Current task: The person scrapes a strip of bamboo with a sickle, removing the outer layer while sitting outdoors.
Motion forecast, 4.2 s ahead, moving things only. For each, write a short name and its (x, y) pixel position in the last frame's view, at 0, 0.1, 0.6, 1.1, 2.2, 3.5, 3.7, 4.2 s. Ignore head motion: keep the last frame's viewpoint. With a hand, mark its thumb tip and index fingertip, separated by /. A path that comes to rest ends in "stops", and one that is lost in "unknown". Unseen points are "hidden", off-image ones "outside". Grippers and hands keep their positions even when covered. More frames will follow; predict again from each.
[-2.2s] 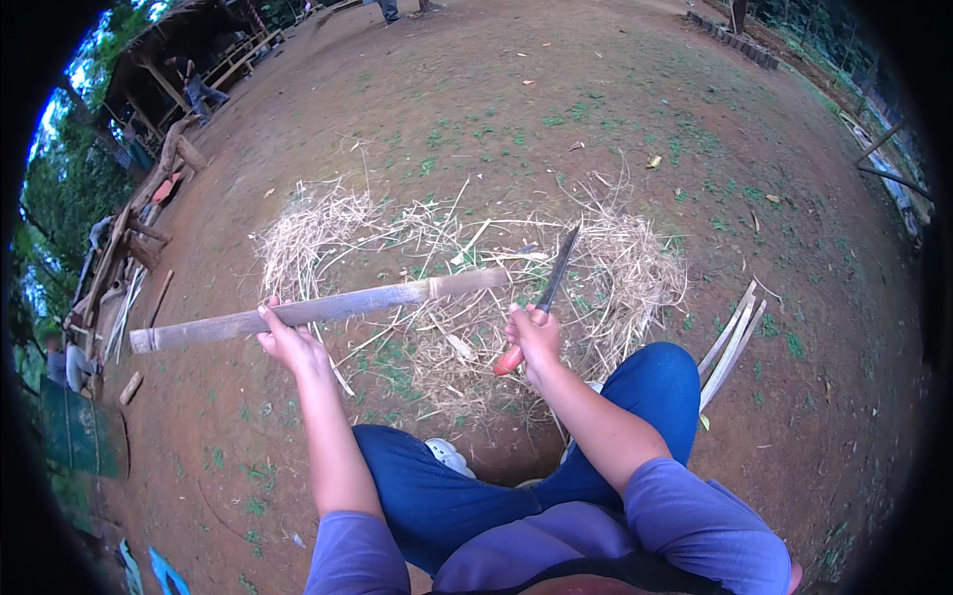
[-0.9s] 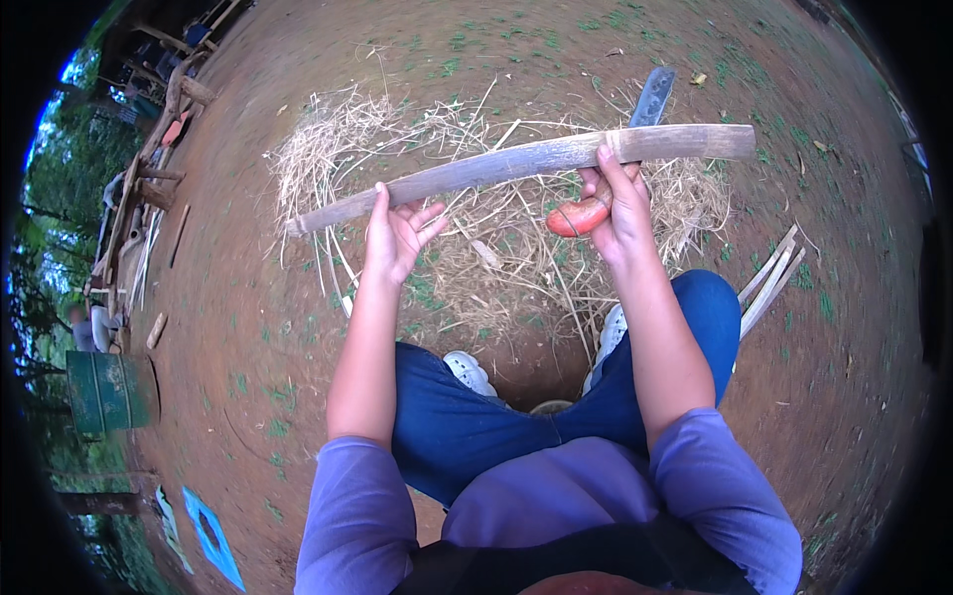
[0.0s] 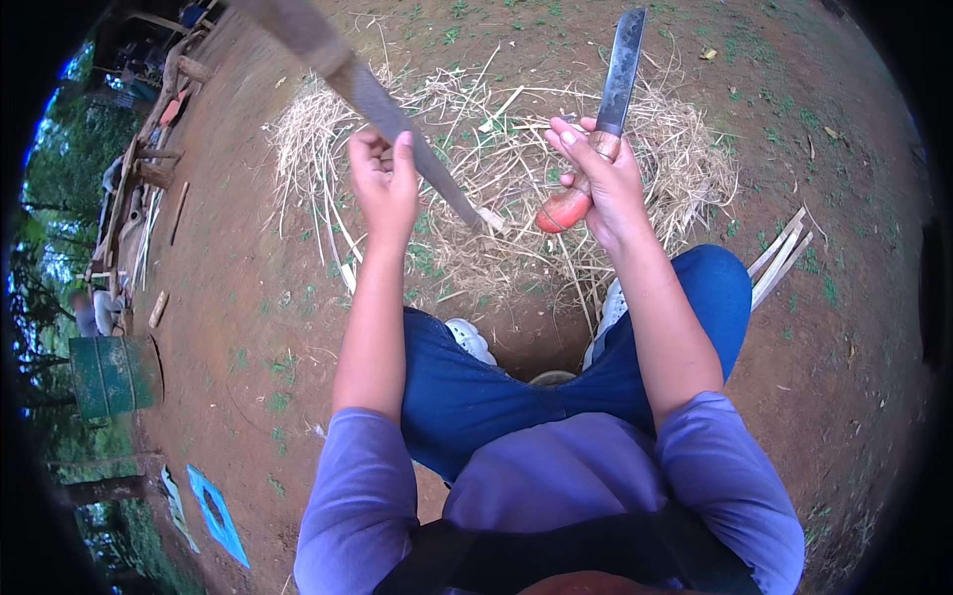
wide bamboo strip: (390, 122) (343, 135) (346, 200) (356, 199) (367, 185) (351, 189) stops
knife with orange-red handle: (609, 125) (601, 134) (512, 213) (454, 251) (485, 257) (516, 274) (476, 255) (487, 261)
left hand: (409, 137)/(391, 133) (366, 138)/(343, 135) (276, 204)/(317, 154) (265, 199)/(319, 177) (259, 198)/(315, 171) stops
right hand: (571, 134)/(584, 121) (567, 140)/(577, 129) (491, 241)/(497, 232) (456, 287)/(466, 275) (484, 295)/(484, 291) (511, 300)/(515, 300) (489, 289)/(493, 287) (497, 292)/(499, 292)

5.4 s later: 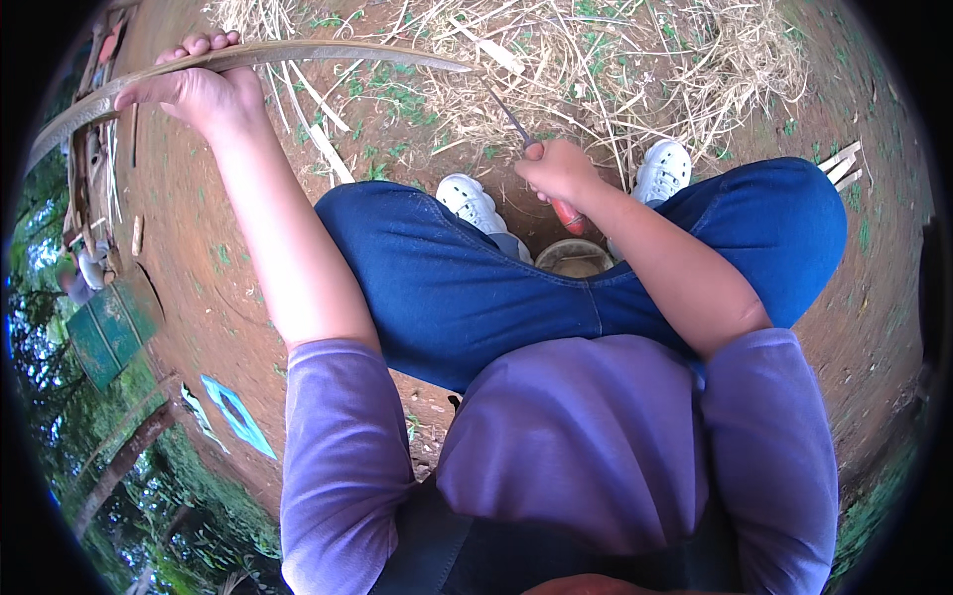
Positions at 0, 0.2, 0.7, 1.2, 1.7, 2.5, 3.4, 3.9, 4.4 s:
wide bamboo strip: (253, 54) (252, 75) (264, 52) (271, 51) (276, 48) (266, 60) (266, 58) (265, 58) (263, 49)
knife with orange-red handle: (526, 138) (537, 158) (489, 122) (488, 119) (473, 107) (476, 105) (484, 107) (446, 98) (471, 103)
left hand: (114, 135)/(183, 60) (119, 175)/(173, 86) (113, 150)/(182, 60) (115, 136)/(187, 58) (113, 138)/(185, 57) (115, 153)/(184, 69) (113, 148)/(183, 69) (115, 145)/(190, 67) (116, 131)/(197, 49)
right hand: (529, 168)/(532, 178) (532, 175)/(535, 185) (479, 161)/(501, 167) (483, 154)/(500, 160) (481, 148)/(501, 150) (483, 138)/(494, 139) (490, 141)/(498, 145) (452, 140)/(468, 133) (482, 138)/(494, 134)

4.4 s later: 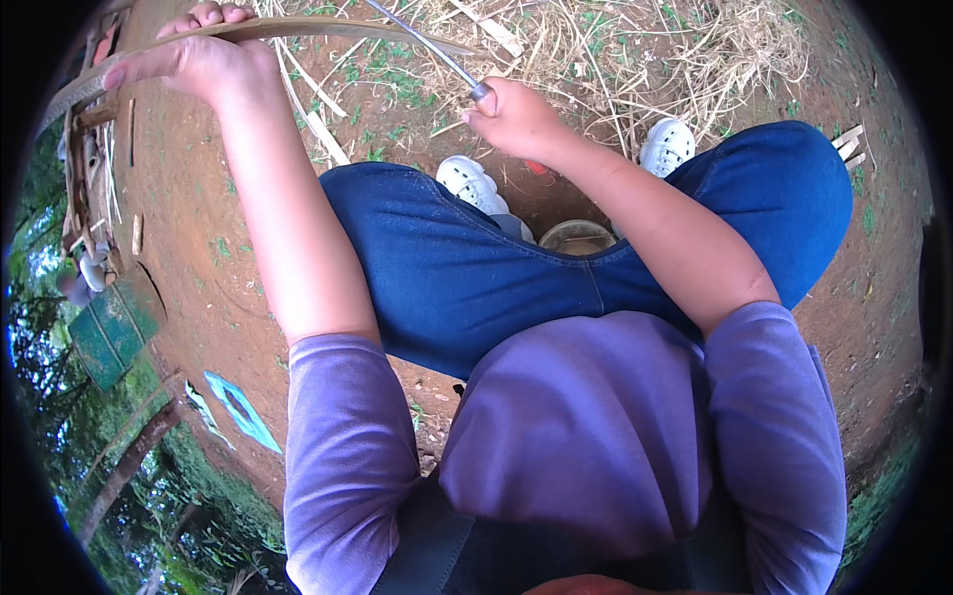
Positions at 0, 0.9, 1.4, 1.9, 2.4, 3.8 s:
wide bamboo strip: (256, 28) (269, 14) outside outside outside (230, 23)
knife with orange-red handle: (469, 80) (499, 8) outside outside outside (496, 57)
left hand: (108, 114)/(190, 32) (117, 81)/(168, 1) outside unknown
right hand: (481, 115)/(494, 112) (470, 47)/(485, 49) outside outside outside (491, 118)/(506, 108)

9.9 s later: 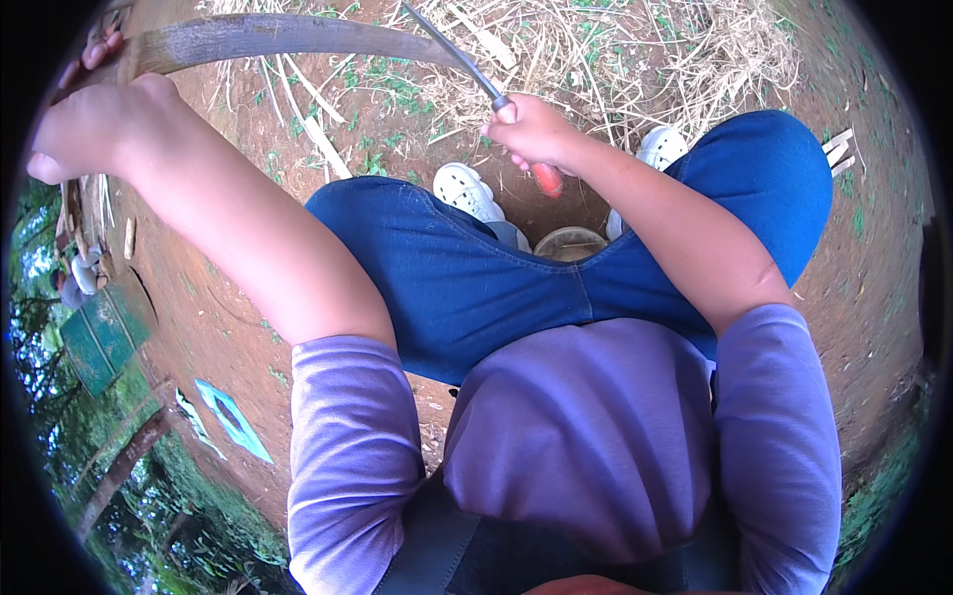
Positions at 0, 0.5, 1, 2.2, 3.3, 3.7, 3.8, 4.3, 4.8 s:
wide bamboo strip: hidden (267, 29) (264, 33) (266, 32) (242, 24) (241, 24) (265, 17) (255, 9) outside
knife with orange-red handle: (490, 91) (491, 93) (494, 89) (524, 108) (368, 87) (365, 72) (281, 99) (362, 78) (332, 75)
right hand: (489, 132)/(506, 137) (489, 136)/(504, 139) (491, 129)/(501, 127) (510, 137)/(526, 140) (426, 167)/(374, 60) (417, 181)/(357, 47) (420, 182)/(350, 44) (424, 176)/(348, 56) (412, 174)/(345, 47)

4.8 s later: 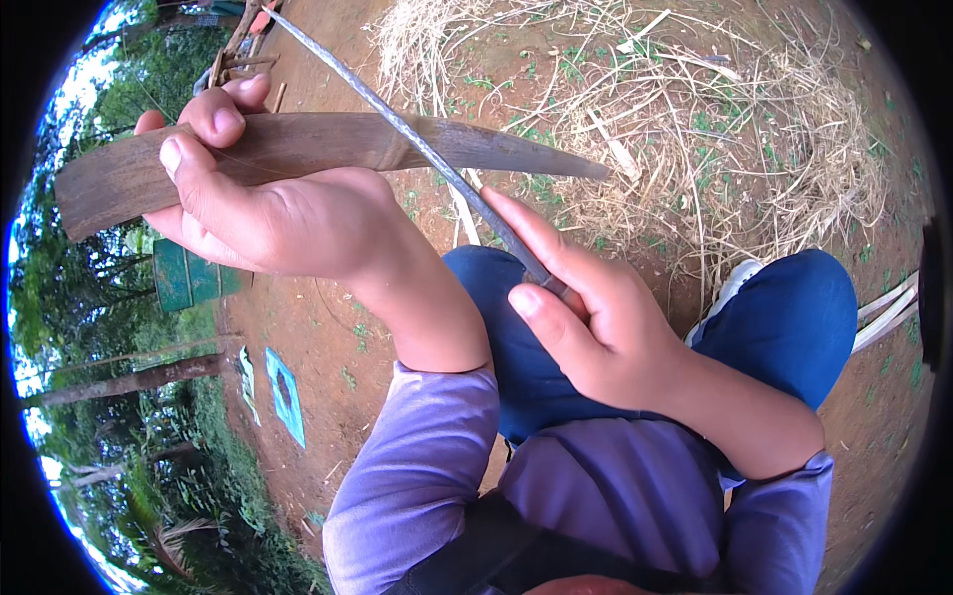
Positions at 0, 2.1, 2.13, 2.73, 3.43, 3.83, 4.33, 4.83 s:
wide bamboo strip: (439, 143) (433, 145) (432, 144) (434, 148) (434, 144) (424, 146) (418, 151) (414, 149)
knife with orange-red handle: (491, 220) (514, 214) (512, 222) (553, 220) (562, 211) (581, 208) (627, 227) (631, 224)
left hand: (158, 160)/(158, 127) (170, 147)/(159, 145) (172, 144)/(159, 142) (167, 152)/(157, 149) (170, 150)/(161, 151) (178, 157)/(169, 157) (178, 163)/(172, 165) (174, 165)/(170, 165)
right hand: (524, 300)/(502, 197) (526, 272)/(516, 190) (526, 276)/(513, 189) (558, 248)/(551, 189) (566, 243)/(563, 195) (578, 230)/(577, 194) (611, 230)/(614, 207) (621, 229)/(626, 212)

